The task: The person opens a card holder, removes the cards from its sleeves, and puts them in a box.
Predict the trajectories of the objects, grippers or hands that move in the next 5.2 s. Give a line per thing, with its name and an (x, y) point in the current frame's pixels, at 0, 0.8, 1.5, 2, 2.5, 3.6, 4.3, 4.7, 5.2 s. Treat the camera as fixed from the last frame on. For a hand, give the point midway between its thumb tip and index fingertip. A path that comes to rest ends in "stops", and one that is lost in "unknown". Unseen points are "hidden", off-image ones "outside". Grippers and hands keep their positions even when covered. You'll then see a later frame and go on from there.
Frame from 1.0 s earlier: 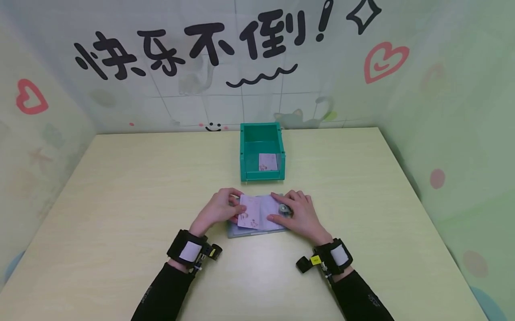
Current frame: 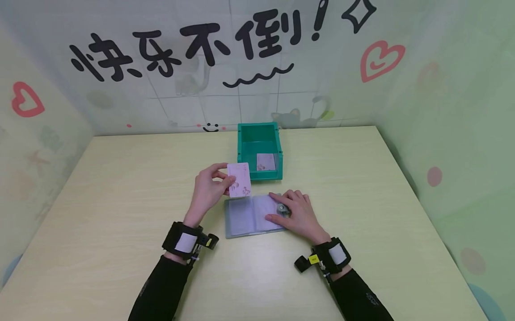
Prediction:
pink patterned card: (239, 180) (258, 162) (263, 154) (264, 157) (265, 160) stops
left hand: (230, 171) (251, 157) (257, 154) (259, 164) (262, 169) (268, 167) (251, 197) (253, 204) (250, 203)

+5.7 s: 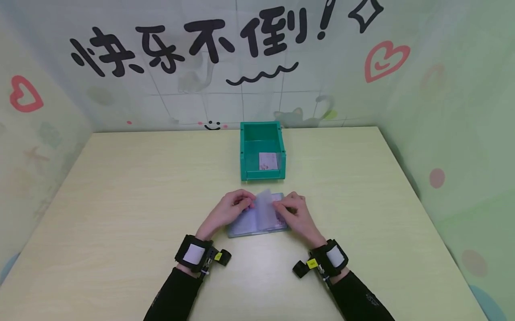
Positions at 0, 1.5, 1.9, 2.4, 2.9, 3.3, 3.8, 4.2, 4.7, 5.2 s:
left hand: (250, 199) (239, 197) (235, 196) (254, 203) stops

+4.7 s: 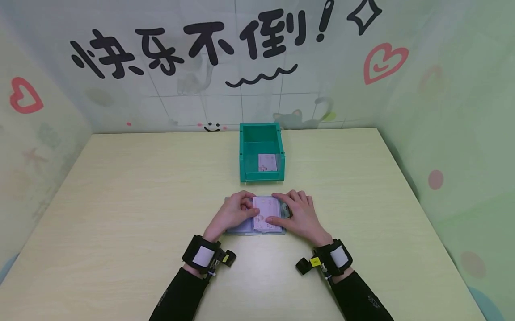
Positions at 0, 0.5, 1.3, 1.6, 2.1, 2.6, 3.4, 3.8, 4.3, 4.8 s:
pink patterned card: (264, 213) (262, 214) (257, 213) (253, 212) (245, 207) (249, 189) (260, 159) (266, 155) (271, 157) (271, 161)
left hand: (254, 203) (254, 202) (249, 201) (246, 200) (239, 194) (241, 177) (253, 154) (260, 151) (263, 152) (265, 163)

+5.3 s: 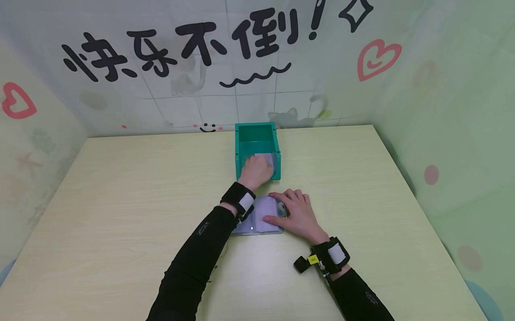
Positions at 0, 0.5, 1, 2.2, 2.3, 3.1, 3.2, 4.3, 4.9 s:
left hand: (262, 168) (262, 166) (253, 190) (246, 202) (246, 202) (248, 197) (249, 199) (229, 199) (249, 203)
right hand: (264, 205) (264, 205) (264, 205) (267, 203) (267, 203) (257, 211) (255, 213) (266, 205) (266, 205)

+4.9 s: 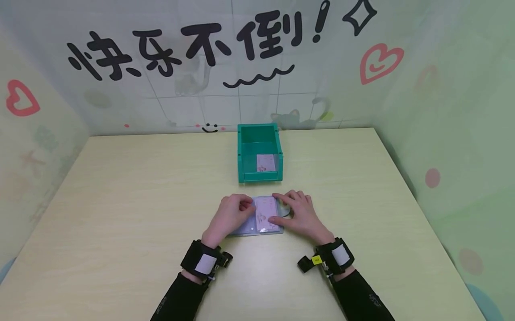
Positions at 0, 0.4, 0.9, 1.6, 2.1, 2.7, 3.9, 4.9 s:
pink patterned card: (267, 213) (265, 213) (264, 213) (262, 213) (259, 213) (251, 213) (242, 208) (257, 169)
left hand: (251, 204) (251, 203) (251, 203) (251, 204) (249, 203) (242, 203) (232, 199) (249, 166)

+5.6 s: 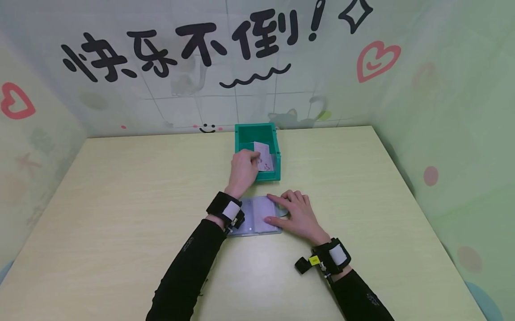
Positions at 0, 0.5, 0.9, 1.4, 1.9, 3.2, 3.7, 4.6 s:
left hand: (255, 156) (258, 166) (260, 174) (260, 173) (247, 207) (248, 208) (247, 206) (228, 206)

